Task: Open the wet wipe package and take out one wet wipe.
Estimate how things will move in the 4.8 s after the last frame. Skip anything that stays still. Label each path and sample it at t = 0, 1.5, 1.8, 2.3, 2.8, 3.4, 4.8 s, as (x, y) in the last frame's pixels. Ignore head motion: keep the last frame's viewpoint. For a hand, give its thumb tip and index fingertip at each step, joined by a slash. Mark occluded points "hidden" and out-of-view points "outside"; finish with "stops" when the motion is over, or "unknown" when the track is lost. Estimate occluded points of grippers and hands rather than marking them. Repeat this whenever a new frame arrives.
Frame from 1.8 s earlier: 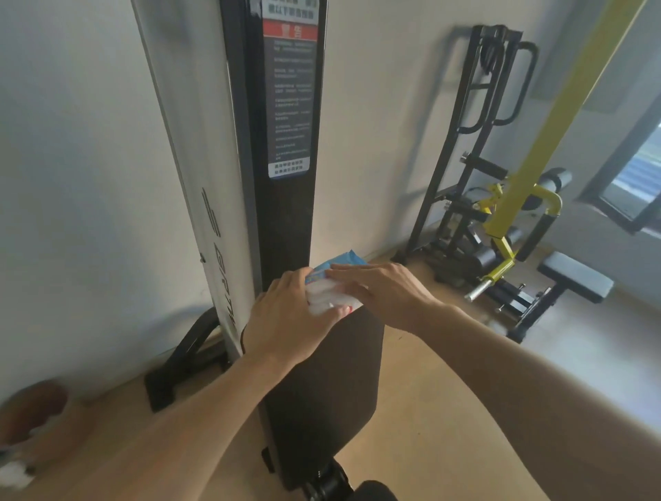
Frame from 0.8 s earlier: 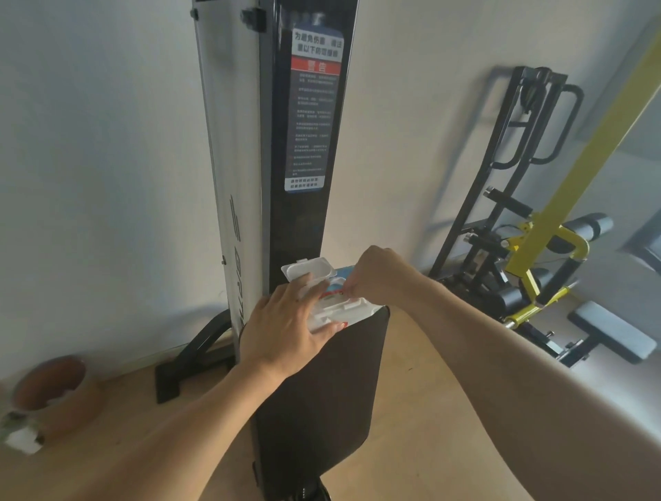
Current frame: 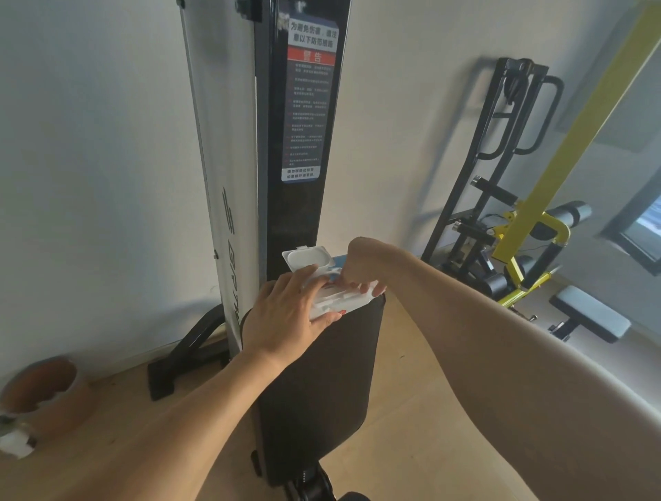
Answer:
left hand: (339, 317)/(325, 275) (339, 313)/(309, 277) (341, 313)/(311, 274) (340, 315)/(310, 275) (342, 315)/(314, 277) (341, 314)/(318, 277) (340, 303)/(315, 262)
right hand: (338, 285)/(347, 279) (317, 280)/(328, 274) (313, 279)/(323, 274) (330, 255)/(323, 265) (327, 278)/(323, 282) (325, 285)/(322, 276) (340, 218)/(342, 213)

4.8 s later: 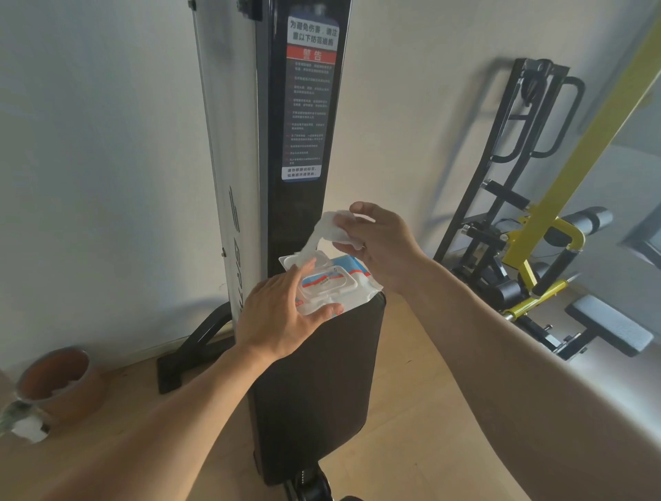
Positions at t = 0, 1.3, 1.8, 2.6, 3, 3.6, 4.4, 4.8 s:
blue and white wet wipe package: (333, 288) (332, 297) (330, 297) (324, 302) (329, 298) (333, 294) (315, 298) (321, 296)
white wet wipe: (328, 230) (321, 258) (318, 267) (309, 273) (322, 274) hidden hidden (359, 284)
left hand: (336, 304)/(313, 262) (320, 284)/(302, 260) (300, 274)/(293, 271) (309, 277)/(302, 266) (303, 276)/(295, 278) (304, 275)/(295, 273) (306, 251)/(271, 242) (307, 275)/(314, 270)
right hand: (338, 217)/(341, 213) (328, 252)/(342, 239) (319, 265)/(319, 247) (311, 280)/(312, 259) (326, 269)/(330, 253) (453, 189)/(452, 171) (321, 295)/(310, 282) (332, 284)/(341, 269)

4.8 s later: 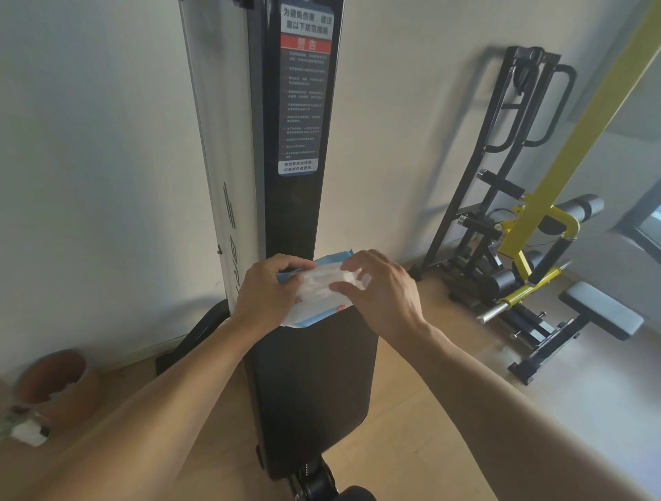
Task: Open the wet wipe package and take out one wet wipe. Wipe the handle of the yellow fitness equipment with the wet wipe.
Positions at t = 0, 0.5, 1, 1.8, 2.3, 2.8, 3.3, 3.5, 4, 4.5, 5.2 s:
blue and white wet wipe package: (320, 291) (322, 291) (300, 279) (300, 279) hidden hidden hidden hidden hidden hidden hidden
white wet wipe: (359, 278) (364, 276) (416, 308) outside outside (605, 343) (588, 276) (573, 244) (565, 251) (564, 247) (548, 248)
left hand: (307, 271)/(313, 265) (313, 261)/(311, 259) (385, 275)/(374, 257) outside outside (585, 322)/(579, 326) (561, 274)/(554, 266) (568, 247)/(562, 239) (562, 237)/(558, 237) (558, 237)/(556, 232) (550, 253)/(536, 240)
right hand: (333, 279)/(341, 264) (343, 270)/(345, 262) (431, 268)/(416, 253) outside outside (624, 336)/(606, 333) (605, 261)/(593, 269) (582, 253)/(574, 243) (556, 247)/(555, 241) (555, 245)/(554, 241) (554, 253)/(555, 244)

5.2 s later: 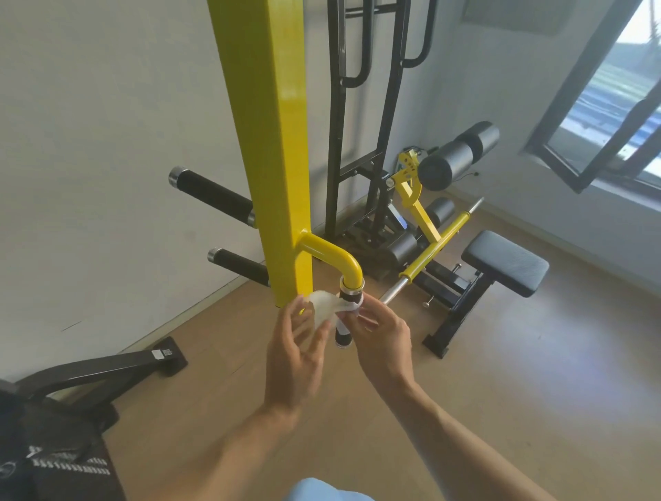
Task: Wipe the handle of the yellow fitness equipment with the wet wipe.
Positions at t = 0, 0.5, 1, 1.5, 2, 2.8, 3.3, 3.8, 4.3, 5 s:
white wet wipe: (329, 306) (345, 307) (349, 302) (349, 323) (344, 315) (344, 315) (353, 295) (357, 285) (357, 297) (362, 288)
left hand: (327, 322)/(306, 295) (353, 327)/(356, 286) (350, 328)/(362, 288) (327, 278)/(350, 237) (319, 278)/(346, 239) (323, 271)/(350, 232) (324, 269)/(350, 232) (326, 269)/(352, 232) (330, 273)/(351, 232) (330, 274)/(349, 230)
right hand: (342, 312)/(346, 291) (339, 303)/(345, 280) (341, 309)/(346, 287) (338, 322)/(339, 305) (351, 309)/(348, 291) (340, 311)/(346, 301) (343, 290)/(353, 278) (343, 279)/(355, 270) (356, 300)/(353, 293) (355, 290)/(354, 288)

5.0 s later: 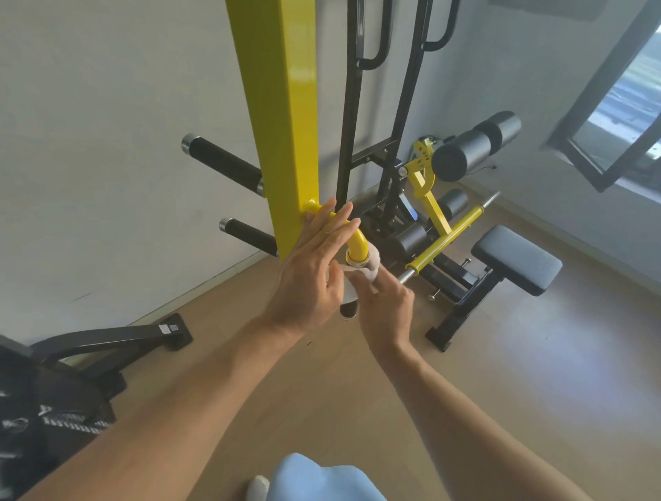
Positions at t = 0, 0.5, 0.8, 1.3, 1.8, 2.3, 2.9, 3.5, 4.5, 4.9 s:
white wet wipe: (362, 272) (317, 335) (253, 303) (227, 194) (223, 243) (229, 238) (263, 233) (235, 233) (175, 203) (181, 157)
left hand: (329, 256)/(350, 211) (298, 282)/(291, 237) (204, 297)/(190, 265) (182, 236)/(188, 221) (215, 224)/(224, 219) (225, 224)/(233, 220) (231, 215)/(239, 214) (232, 217)/(239, 216) (187, 170)/(195, 155) (181, 146)/(198, 132)
right hand: (354, 273)/(353, 272) (314, 323)/(314, 333) (265, 284)/(261, 276) (228, 197)/(232, 193) (225, 241)/(235, 233) (245, 255)/(243, 247) (264, 238)/(273, 233) (250, 242)/(256, 238) (185, 194)/(172, 177) (165, 167)/(186, 151)

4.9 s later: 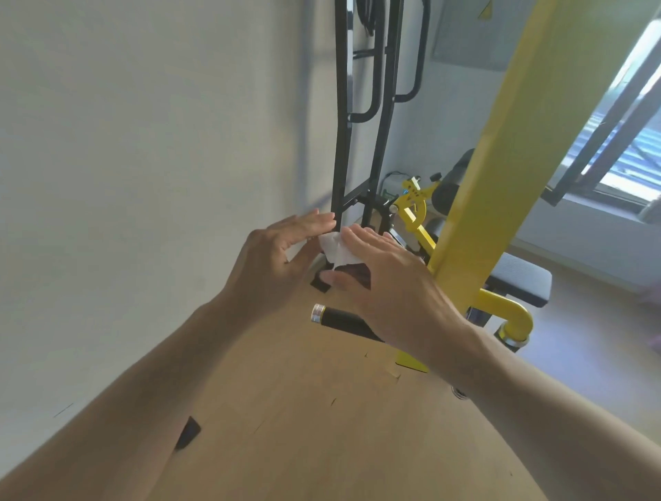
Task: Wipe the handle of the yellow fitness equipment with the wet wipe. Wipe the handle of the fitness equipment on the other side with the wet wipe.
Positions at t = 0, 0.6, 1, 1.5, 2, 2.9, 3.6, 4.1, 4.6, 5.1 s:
white wet wipe: (338, 248) (337, 259) (351, 245) (340, 237) (343, 243) (337, 240) (364, 246) (340, 314) outside hidden
left hand: (325, 235)/(334, 217) (320, 228)/(339, 220) (320, 230)/(336, 220) (330, 228)/(344, 219) (324, 229)/(337, 215) (326, 229)/(336, 215) (326, 228)/(335, 215) (315, 271)/(315, 242) outside unknown
right hand: (328, 263)/(334, 240) (347, 253)/(337, 242) (342, 249)/(358, 238) (334, 253)/(346, 237) (348, 270)/(356, 246) (341, 249)/(352, 234) (385, 254)/(412, 268) (388, 289)/(380, 308) outside unknown

